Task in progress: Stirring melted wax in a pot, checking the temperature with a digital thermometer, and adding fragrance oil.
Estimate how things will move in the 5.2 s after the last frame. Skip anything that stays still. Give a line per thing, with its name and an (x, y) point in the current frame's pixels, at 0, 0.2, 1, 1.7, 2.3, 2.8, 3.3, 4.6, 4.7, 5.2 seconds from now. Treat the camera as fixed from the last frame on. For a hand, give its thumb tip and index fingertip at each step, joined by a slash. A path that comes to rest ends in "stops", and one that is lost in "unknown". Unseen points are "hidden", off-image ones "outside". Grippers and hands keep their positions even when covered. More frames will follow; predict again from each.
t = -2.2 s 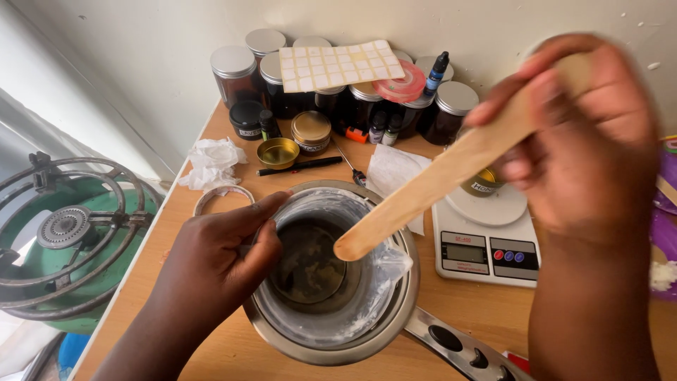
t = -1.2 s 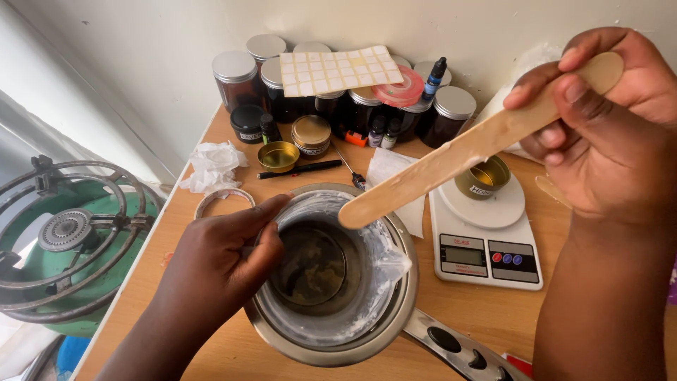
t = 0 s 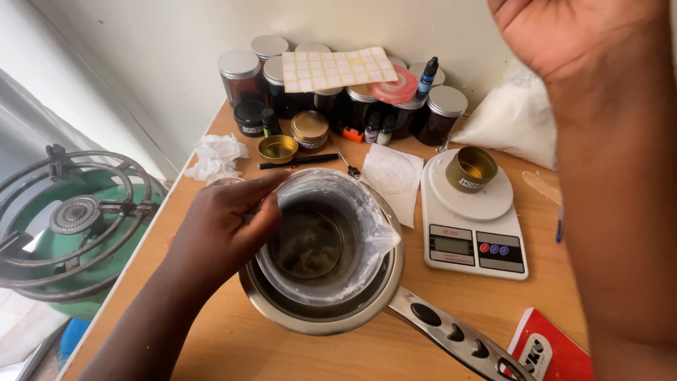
wooden stirring stick: (475, 31) (477, 11) (606, 195) (627, 209) (633, 215) (595, 191) stops
digital probe thermometer: (353, 171) (353, 171) (353, 171) (353, 171) (353, 171) (353, 171) (353, 171) (367, 169) (371, 165) (416, 116)

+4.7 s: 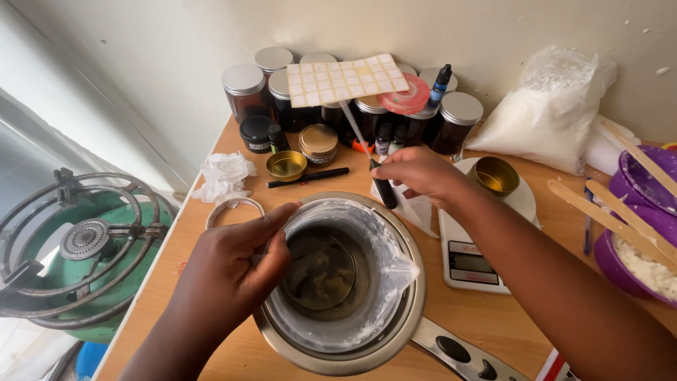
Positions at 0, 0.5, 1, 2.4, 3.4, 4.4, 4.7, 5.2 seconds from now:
digital probe thermometer: (381, 181) (430, 138) (460, 128) (364, 217) stops
right hand: (373, 171)/(380, 175) (435, 121)/(426, 117) (494, 119)/(475, 102) (378, 209)/(362, 182) (380, 207)/(365, 177) stops

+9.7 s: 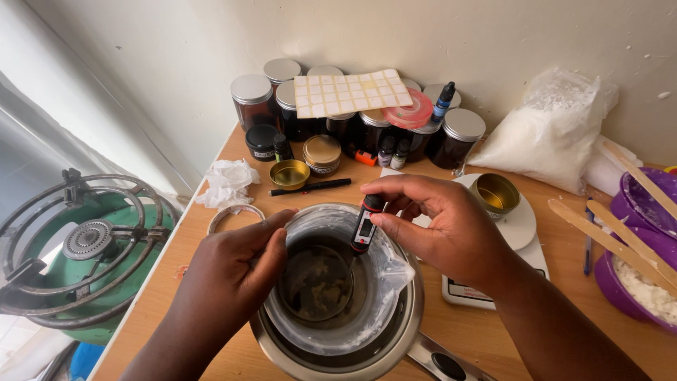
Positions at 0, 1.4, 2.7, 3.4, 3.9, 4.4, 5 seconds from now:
digital probe thermometer: (365, 230) (437, 189) (429, 227) (385, 235) (362, 249) stops
right hand: (377, 219)/(364, 191) (479, 168)/(477, 130) (499, 234)/(500, 195) (398, 230)/(398, 196) (371, 244)/(365, 215) stops

